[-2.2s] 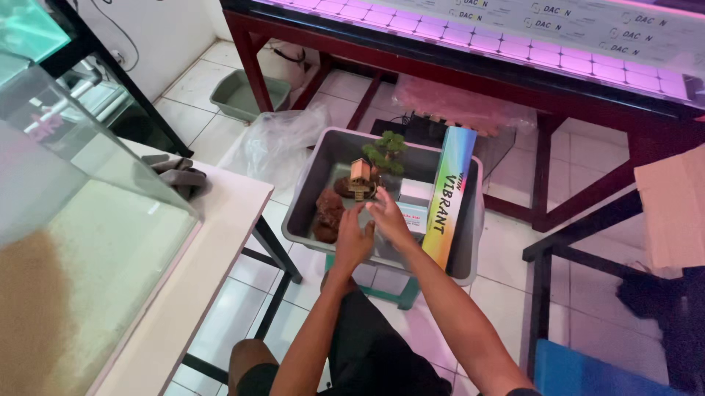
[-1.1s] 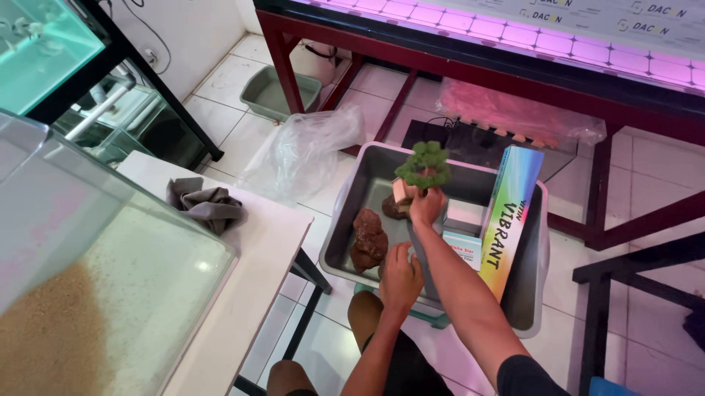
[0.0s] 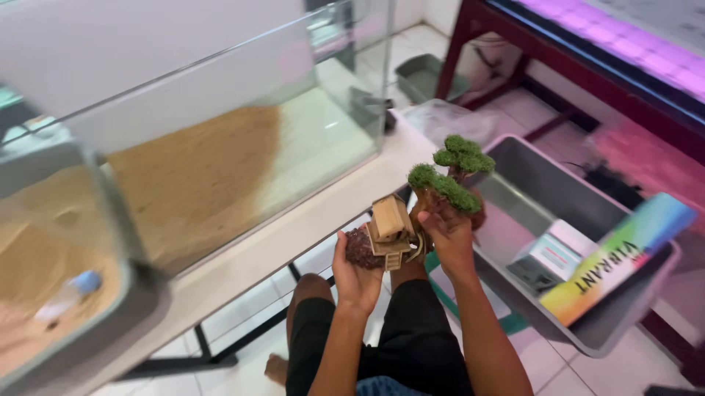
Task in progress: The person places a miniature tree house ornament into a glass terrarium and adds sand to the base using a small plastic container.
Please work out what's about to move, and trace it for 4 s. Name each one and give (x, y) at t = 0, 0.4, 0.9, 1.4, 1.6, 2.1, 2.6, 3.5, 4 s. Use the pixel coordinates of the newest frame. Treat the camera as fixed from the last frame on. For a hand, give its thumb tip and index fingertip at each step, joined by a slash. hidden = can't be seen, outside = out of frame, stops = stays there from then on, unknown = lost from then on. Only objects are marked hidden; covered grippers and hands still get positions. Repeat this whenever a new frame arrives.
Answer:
miniature tree house ornament: (416, 220) (339, 248) (289, 278) (295, 296) (293, 314) (295, 304) (290, 294) (291, 284) (279, 300)
left hand: (342, 229)/(368, 222) (271, 283)/(304, 268) (227, 333)/(263, 307) (229, 361)/(230, 315) (231, 393)/(212, 335) outside/(234, 334) (250, 374)/(257, 325) (229, 358)/(273, 319) (248, 379)/(241, 335)
right hand: (417, 212)/(419, 210) (349, 242)/(340, 242) (314, 250)/(285, 265) (308, 289)/(300, 288) (298, 314)/(278, 283) (314, 298)/(300, 283) (312, 278)/(301, 278) (309, 286)/(304, 277) (303, 303)/(276, 279)

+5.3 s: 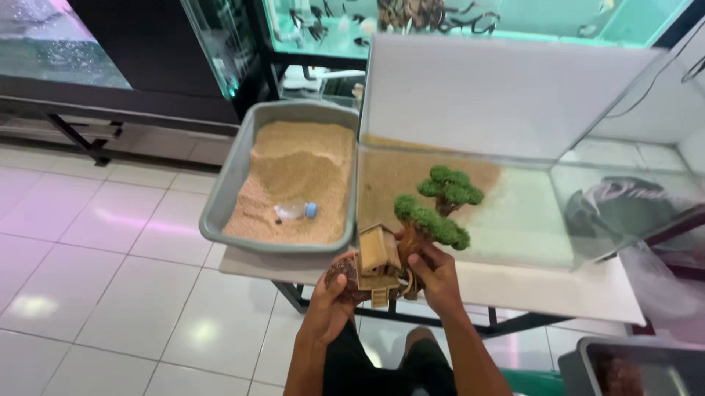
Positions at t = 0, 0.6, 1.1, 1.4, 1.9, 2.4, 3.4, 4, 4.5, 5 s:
miniature tree house ornament: (403, 249) (455, 151) (496, 73) (486, 46) (461, 77) (452, 111) (406, 165) (403, 164) stops
left hand: (345, 276)/(354, 254) (378, 190)/(383, 165) (411, 119)/(401, 112) (412, 93)/(410, 88) (408, 120)/(403, 114) (416, 153)/(417, 163) (372, 191)/(365, 195) (379, 180)/(365, 187) (374, 182)/(366, 189) (374, 177)/(368, 183)
right hand: (408, 255)/(400, 244) (464, 164)/(453, 158) (492, 74)/(491, 72) (499, 39)/(497, 41) (465, 53)/(462, 65) (452, 81)/(448, 103) (417, 151)/(411, 141) (409, 159)/(404, 147) (408, 162)/(404, 153) (411, 171)/(402, 149)

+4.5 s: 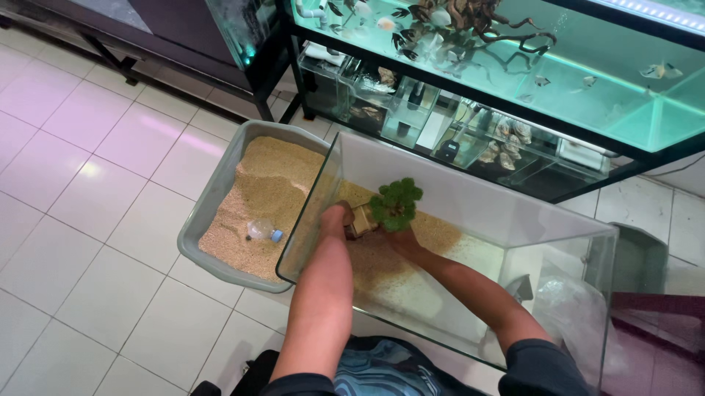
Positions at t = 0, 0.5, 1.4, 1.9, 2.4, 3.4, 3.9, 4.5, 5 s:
miniature tree house ornament: (378, 213) (378, 212) (379, 212) (380, 215) (384, 214) (365, 232) stops
clear plastic bottle scoop with blue cap: (264, 231) (264, 231) (264, 231) (264, 231) (264, 231) (264, 231) (264, 231) (261, 247) (265, 235)
left hand: (351, 218)/(343, 219) (352, 213)/(347, 214) (350, 218)/(342, 220) (357, 218)/(349, 216) (358, 203)/(354, 199) (323, 188)/(347, 188) (213, 186)/(234, 175) (234, 248)/(245, 239) (220, 251)/(227, 240)
right hand: (377, 226)/(379, 212) (381, 230)/(380, 204) (384, 224)/(381, 213) (383, 222)/(381, 217) (390, 227)/(389, 212) (320, 213)/(324, 198) (186, 234)/(189, 201) (269, 262)/(269, 238) (266, 249)/(274, 235)

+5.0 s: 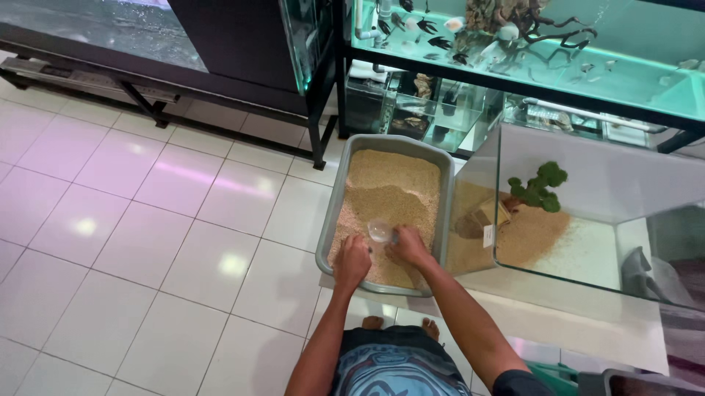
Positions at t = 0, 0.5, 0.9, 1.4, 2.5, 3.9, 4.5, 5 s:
clear plastic bottle scoop with blue cap: (382, 232) (404, 179) (366, 204) (370, 229) (398, 219) (588, 190) (559, 234) (541, 235)
left hand: (364, 246)/(364, 237) (364, 246)/(364, 233) (363, 244)/(364, 232) (361, 240)/(360, 227) (358, 195)/(386, 186) (586, 150)/(594, 158) (476, 200)/(470, 179) (495, 214)/(480, 189)
right hand: (390, 244)/(392, 231) (399, 196)/(412, 180) (375, 217)/(378, 201) (376, 236)/(380, 229) (409, 234)/(410, 218) (605, 215)/(611, 198) (579, 253)/(578, 237) (559, 251)/(559, 238)

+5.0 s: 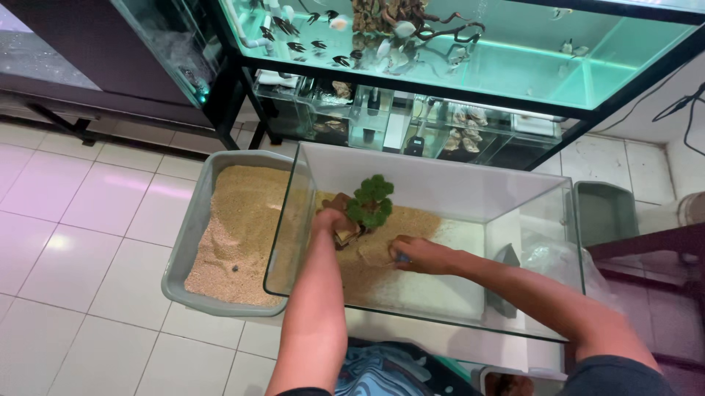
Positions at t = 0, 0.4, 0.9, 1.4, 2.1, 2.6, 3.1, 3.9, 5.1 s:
miniature tree house ornament: (358, 217) (362, 219) (360, 222) (355, 215) (335, 215) (339, 215) stops
clear plastic bottle scoop with blue cap: (380, 253) (383, 253) (383, 254) (379, 260) (344, 258) (344, 252) (356, 245) (371, 237) (376, 233)
left hand: (356, 229)/(347, 203) (361, 226)/(355, 213) (365, 228)/(354, 211) (365, 222)/(350, 203) (334, 223)/(337, 206) (345, 225)/(342, 207) stops
right hand: (392, 269)/(394, 255) (394, 269)/(395, 257) (396, 271)/(397, 258) (392, 273)/(391, 261) (355, 265)/(352, 254) (351, 260)/(352, 249) (360, 257)/(365, 239) (376, 248)/(377, 230) (387, 231)/(377, 221)

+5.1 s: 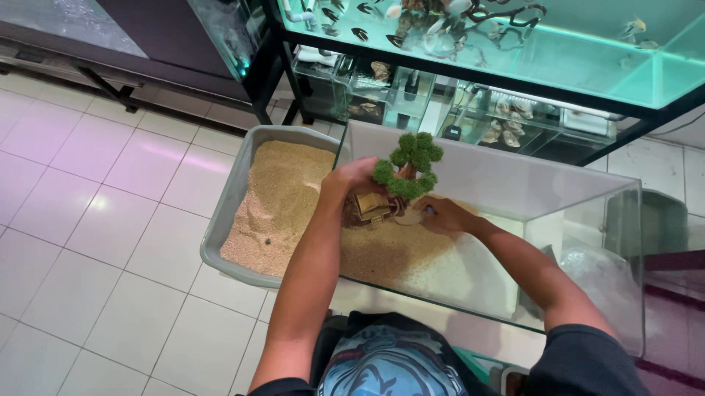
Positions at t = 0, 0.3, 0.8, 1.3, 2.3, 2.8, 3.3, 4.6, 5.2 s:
miniature tree house ornament: (388, 190) (388, 190) (387, 190) (387, 188) (395, 200) (392, 205) stops
clear plastic bottle scoop with blue cap: (413, 216) (404, 220) (387, 224) (415, 207) (453, 251) (458, 233) (464, 231) stops
left hand: (389, 203)/(382, 182) (390, 203)/(383, 182) (389, 202)/(382, 181) (387, 201)/(379, 181) (407, 206)/(393, 185) (395, 211)/(380, 192) stops
right hand: (424, 215)/(415, 204) (416, 218)/(408, 214) (383, 221)/(393, 235) (422, 207)/(414, 205) (474, 260)/(465, 250) (479, 239)/(474, 231) (483, 232)/(478, 227) stops

